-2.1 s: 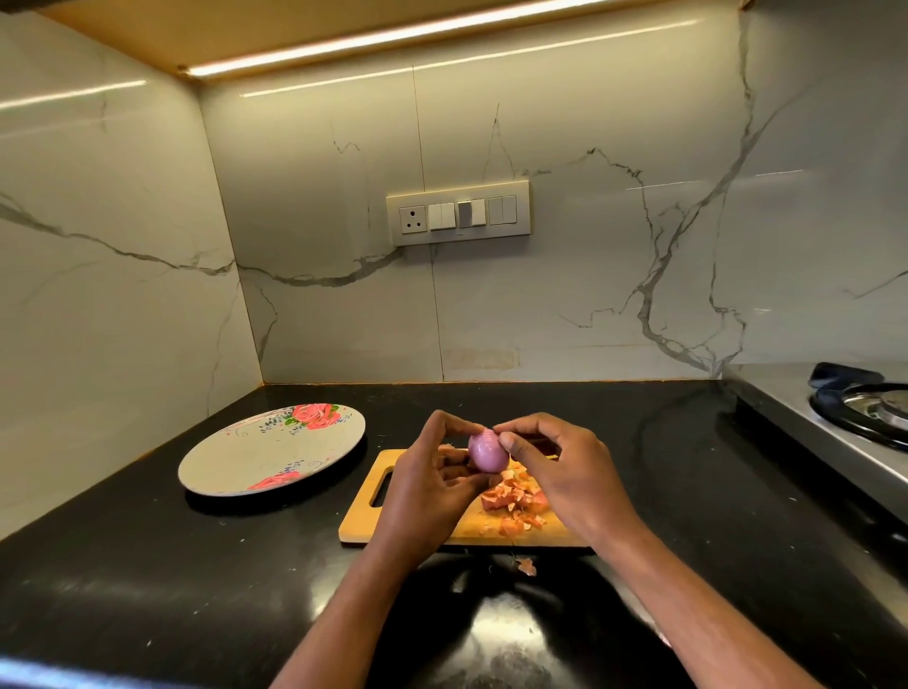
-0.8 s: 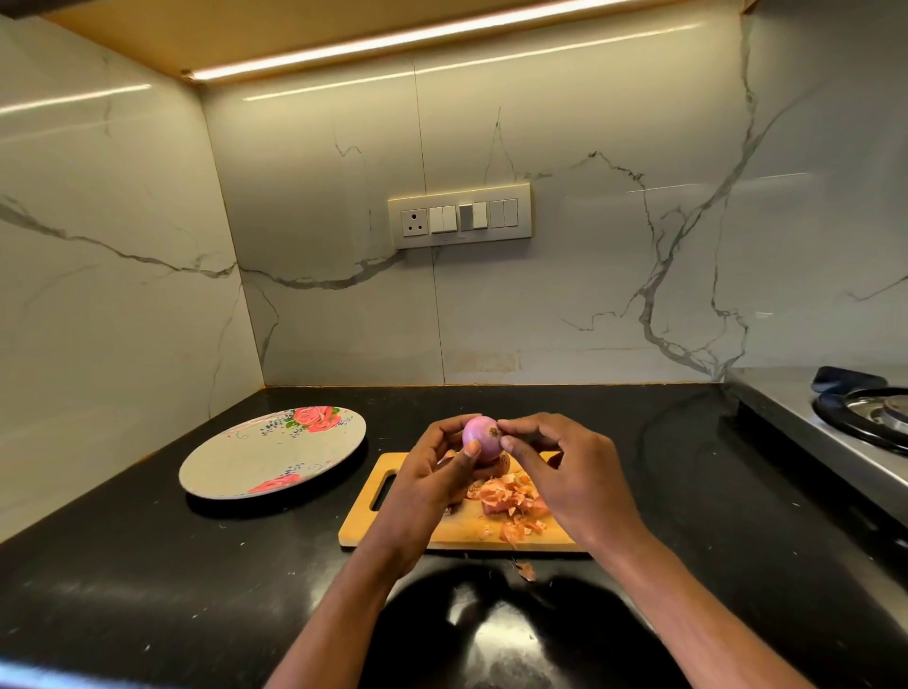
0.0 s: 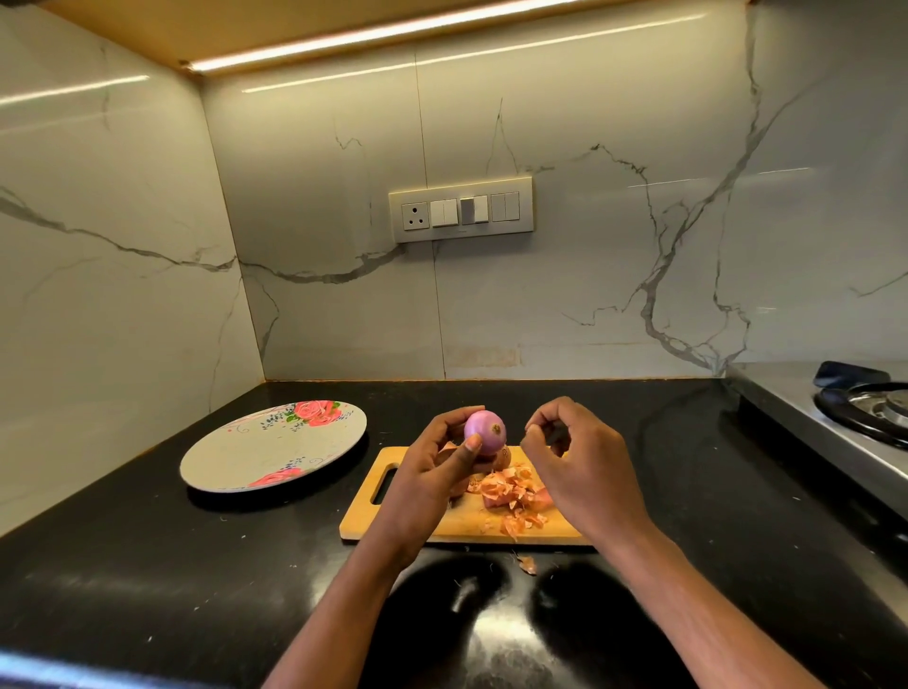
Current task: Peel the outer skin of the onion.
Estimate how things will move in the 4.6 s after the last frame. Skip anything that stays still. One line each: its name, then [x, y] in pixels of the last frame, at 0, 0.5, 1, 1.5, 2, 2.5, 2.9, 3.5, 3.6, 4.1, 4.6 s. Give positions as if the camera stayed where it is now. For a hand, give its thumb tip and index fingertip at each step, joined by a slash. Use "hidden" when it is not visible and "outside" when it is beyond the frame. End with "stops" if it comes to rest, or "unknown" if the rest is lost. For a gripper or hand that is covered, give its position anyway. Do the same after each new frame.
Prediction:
left hand: [482, 440]/[484, 414] [462, 431]/[475, 417] [458, 425]/[458, 420] [461, 421]/[462, 427] [453, 415]/[474, 425] [471, 441]/[478, 414] [472, 434]/[476, 410] [488, 439]/[481, 417] [494, 445]/[480, 417] [493, 442]/[481, 406] [497, 461]/[487, 419]
right hand: [527, 432]/[531, 436] [512, 435]/[508, 433] [512, 433]/[503, 429] [489, 445]/[488, 413] [492, 446]/[488, 426] [495, 442]/[498, 423] [494, 441]/[495, 426] [501, 447]/[506, 443] [501, 442]/[507, 435] [499, 432]/[495, 414] [514, 420]/[508, 420]

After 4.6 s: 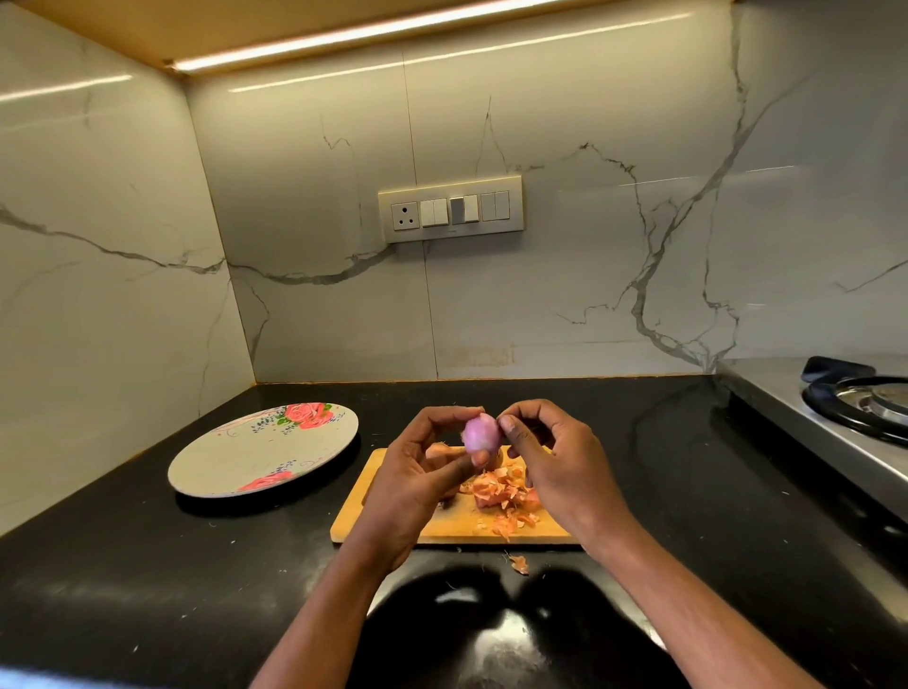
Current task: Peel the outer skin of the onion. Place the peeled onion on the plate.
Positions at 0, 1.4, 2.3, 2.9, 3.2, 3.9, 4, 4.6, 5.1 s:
peeled purple onion: [481, 435] [478, 433] [475, 434] [480, 441] [467, 426] [469, 432] [460, 437] [242, 433] [216, 458]
left hand: [488, 461]/[478, 419] [486, 467]/[471, 413] [481, 452]/[475, 404] [494, 471]/[475, 418] [476, 454]/[464, 409] [494, 453]/[470, 413] [489, 457]/[465, 415] [280, 443]/[253, 412] [246, 466]/[232, 438]
right hand: [505, 419]/[499, 420] [516, 417]/[506, 414] [497, 435]/[496, 426] [499, 438]/[500, 435] [527, 415]/[515, 429] [502, 443]/[502, 443] [494, 456]/[491, 440] [295, 448]/[287, 428] [263, 466]/[257, 438]

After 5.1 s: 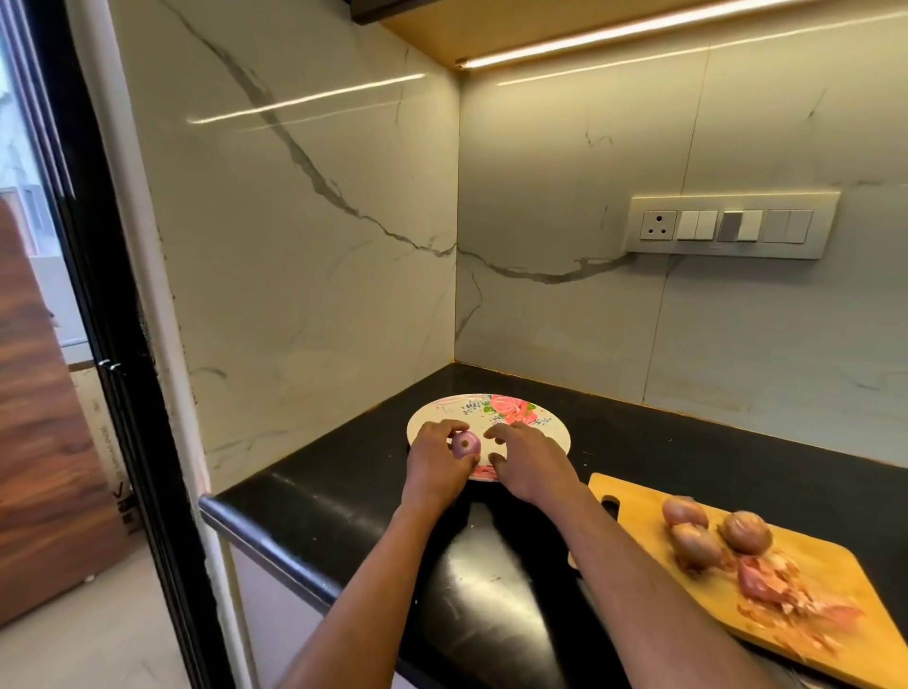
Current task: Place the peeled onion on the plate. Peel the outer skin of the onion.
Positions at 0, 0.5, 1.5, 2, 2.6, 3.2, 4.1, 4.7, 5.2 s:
peeled purple onion: [465, 445] [479, 442] [503, 453] stops
brown-skinned onion: [745, 533] [745, 533] [743, 528] [756, 499] [752, 497] [740, 490] stops
left hand: [476, 453]/[465, 423] [492, 441]/[488, 421] [711, 493]/[706, 486] [756, 520]/[747, 471] [769, 525]/[755, 473] [771, 517]/[759, 467] [780, 508]/[756, 460] [773, 502]/[748, 464] [769, 501]/[745, 461]
right hand: [490, 458]/[484, 428] [516, 446]/[512, 427] [749, 542]/[745, 510] [781, 512]/[766, 494] [796, 504]/[776, 490] [778, 516]/[754, 502] [794, 483]/[781, 468] [795, 508]/[783, 478] [783, 500]/[775, 483]

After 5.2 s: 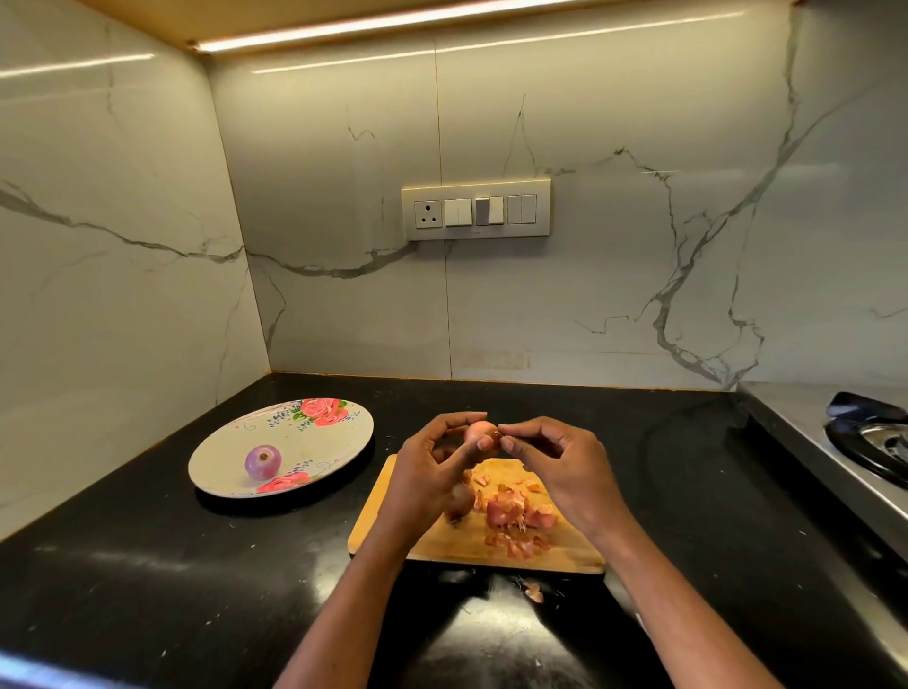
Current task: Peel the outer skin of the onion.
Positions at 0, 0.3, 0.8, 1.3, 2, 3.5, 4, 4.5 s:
left hand: [489, 445]/[481, 415] [492, 449]/[480, 418] [494, 454]/[487, 416] [491, 449]/[483, 415] [481, 436]/[473, 415] [471, 426]/[483, 417] [472, 431]/[473, 416] [475, 433]/[474, 426]
right hand: [504, 441]/[499, 428] [506, 442]/[503, 438] [525, 442]/[520, 438] [504, 444]/[499, 436] [497, 449]/[495, 443] [503, 439]/[496, 421] [498, 448]/[496, 437] [494, 462]/[496, 457]

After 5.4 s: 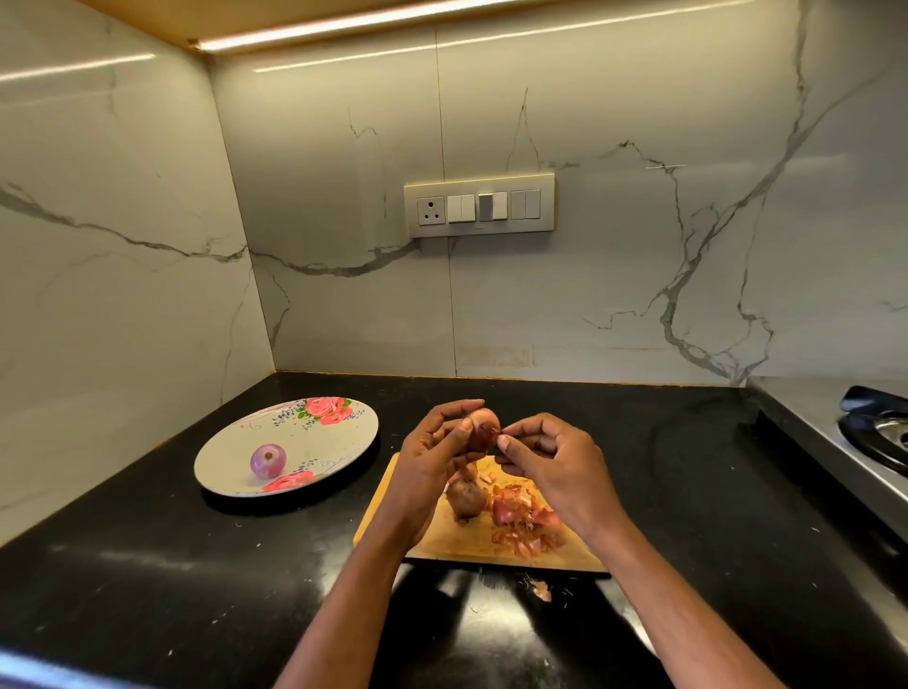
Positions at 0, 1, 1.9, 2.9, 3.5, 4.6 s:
left hand: [467, 425]/[480, 406] [468, 429]/[483, 409] [482, 429]/[479, 405] [480, 436]/[481, 410] [486, 438]/[483, 405] [494, 428]/[472, 406]
right hand: [501, 440]/[502, 436] [512, 437]/[505, 428] [497, 433]/[499, 419] [527, 434]/[523, 425] [505, 439]/[506, 428] [503, 437]/[502, 423]

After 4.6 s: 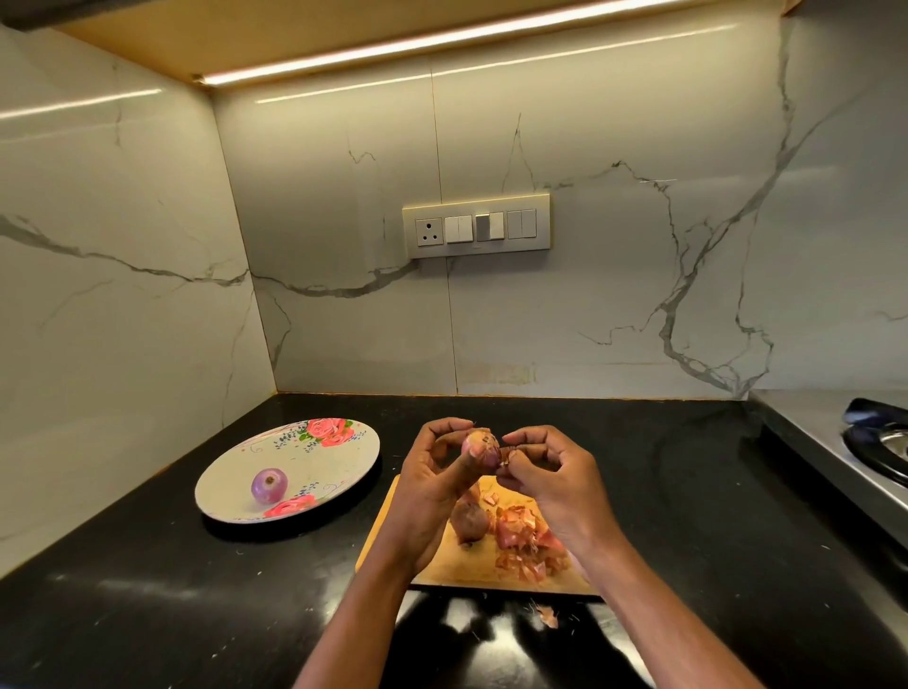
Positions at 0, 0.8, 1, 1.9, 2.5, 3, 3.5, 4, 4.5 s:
left hand: [495, 449]/[473, 426] [496, 452]/[483, 427] [490, 450]/[482, 431] [475, 444]/[478, 424] [466, 435]/[482, 431] [473, 439]/[483, 429] [478, 443]/[490, 442] [471, 444]/[482, 435] [504, 464]/[494, 439]
right hand: [504, 458]/[503, 443] [514, 444]/[516, 431] [518, 442]/[521, 429] [508, 452]/[502, 444] [495, 460]/[493, 431] [493, 457]/[492, 429] [516, 442]/[506, 442] [512, 465]/[508, 451] [515, 442]/[511, 439]

